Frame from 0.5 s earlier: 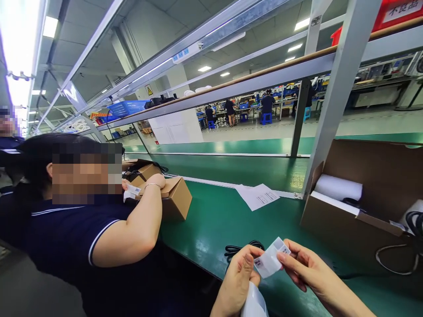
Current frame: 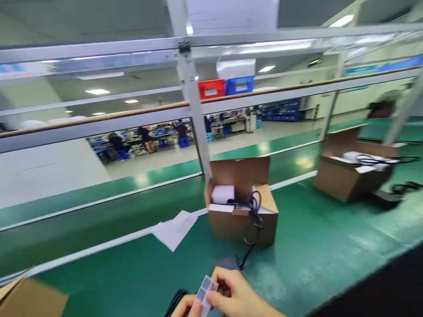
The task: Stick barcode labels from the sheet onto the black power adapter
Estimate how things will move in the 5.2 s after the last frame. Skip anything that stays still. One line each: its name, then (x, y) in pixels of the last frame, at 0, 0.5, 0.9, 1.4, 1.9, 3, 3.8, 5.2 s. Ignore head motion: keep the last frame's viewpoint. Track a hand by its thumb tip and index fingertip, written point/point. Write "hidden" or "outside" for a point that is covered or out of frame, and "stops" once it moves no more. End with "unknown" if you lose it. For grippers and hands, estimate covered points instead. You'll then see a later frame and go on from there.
black power adapter: (228, 265) (228, 265) (231, 277) stops
long strip of small barcode labels: (206, 294) (209, 272) (182, 290) (143, 281) (171, 229) (173, 235) (147, 254) hidden
white label backing sheet: (174, 230) (174, 230) (174, 230) (176, 232) (176, 238) (180, 234) (159, 253) hidden
large white printed label: (188, 227) (188, 227) (188, 227) (186, 229) (184, 234) (188, 230) (167, 236) hidden
right hand: (206, 298)/(214, 295) (234, 265)/(238, 279) (232, 289)/(229, 279) (184, 222)/(185, 218) (185, 227)/(185, 227) (192, 225)/(189, 226) (160, 234)/(166, 234) unknown

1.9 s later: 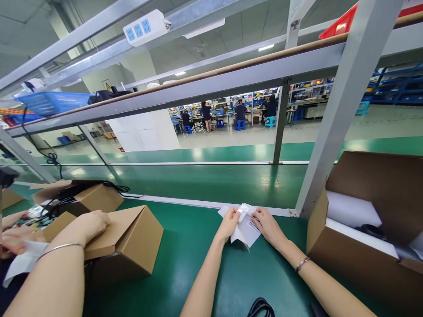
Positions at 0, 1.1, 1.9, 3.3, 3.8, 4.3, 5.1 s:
long strip of small barcode labels: (241, 215) (241, 220) (233, 241) hidden hidden outside hidden
white label backing sheet: (246, 226) (249, 224) (252, 251) hidden hidden outside hidden
large white printed label: (252, 225) (256, 222) (255, 230) hidden outside outside outside
left hand: (243, 210)/(239, 216) (238, 212)/(238, 217) (236, 231)/(235, 237) unknown
right hand: (251, 217)/(251, 217) (259, 218)/(255, 217) (248, 224)/(249, 225) unknown

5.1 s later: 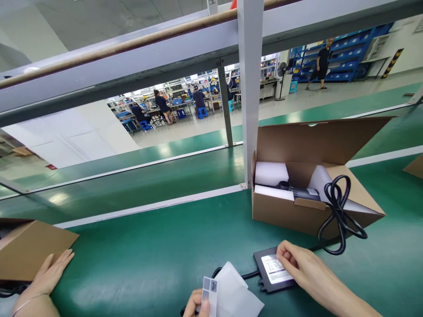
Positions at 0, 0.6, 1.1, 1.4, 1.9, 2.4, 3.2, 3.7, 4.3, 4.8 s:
black power adapter: (276, 269) (276, 266) (285, 266) (330, 269) (360, 280) hidden hidden outside outside (409, 298)
long strip of small barcode labels: hidden hidden hidden outside (307, 293) (295, 287) (290, 294) (291, 315) outside (289, 310)
white label backing sheet: hidden hidden hidden outside outside outside outside outside (283, 314) outside
large white printed label: (277, 268) (278, 267) hidden hidden hidden hidden hidden hidden outside hidden
small barcode sticker: hidden hidden hidden hidden hidden hidden (318, 307) outside (355, 279) (373, 260)
right hand: (279, 254)/(283, 265) (280, 289)/(272, 252) (296, 290)/(283, 256) (351, 283)/(336, 250) (382, 295)/(358, 278) (316, 283)/(306, 272) (334, 314)/(321, 305) outside outside/(350, 292) (407, 259)/(371, 259)

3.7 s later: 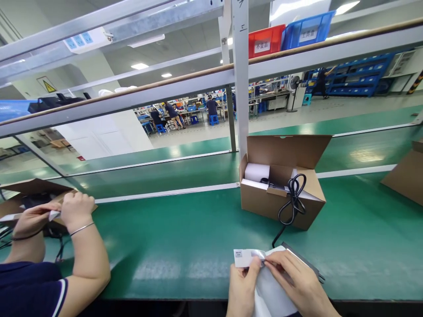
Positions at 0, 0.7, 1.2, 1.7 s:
black power adapter: (301, 262) (294, 266) (343, 267) (343, 250)
long strip of small barcode labels: (250, 258) (216, 258) (254, 265) (289, 270)
white label backing sheet: (272, 291) (246, 260) (296, 276) (351, 294)
small barcode sticker: (262, 262) (297, 242) (327, 243) (342, 216)
left hand: (257, 256)/(262, 259) (229, 253)/(227, 265) unknown
right hand: (271, 263)/(268, 262) (292, 270)/(294, 251) (346, 239)/(329, 245) (349, 226)/(341, 223)

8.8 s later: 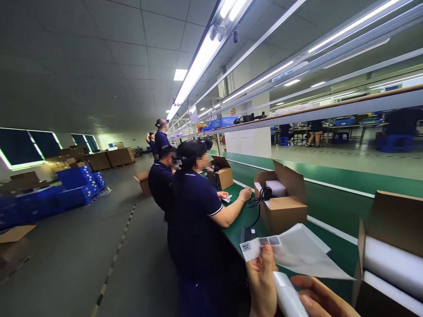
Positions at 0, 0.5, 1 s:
long strip of small barcode labels: (260, 247) (266, 248) (294, 255)
white label backing sheet: (305, 252) (302, 248) (334, 268)
left hand: (265, 244)/(269, 263) (273, 244)/(276, 249) (302, 250)/(305, 263)

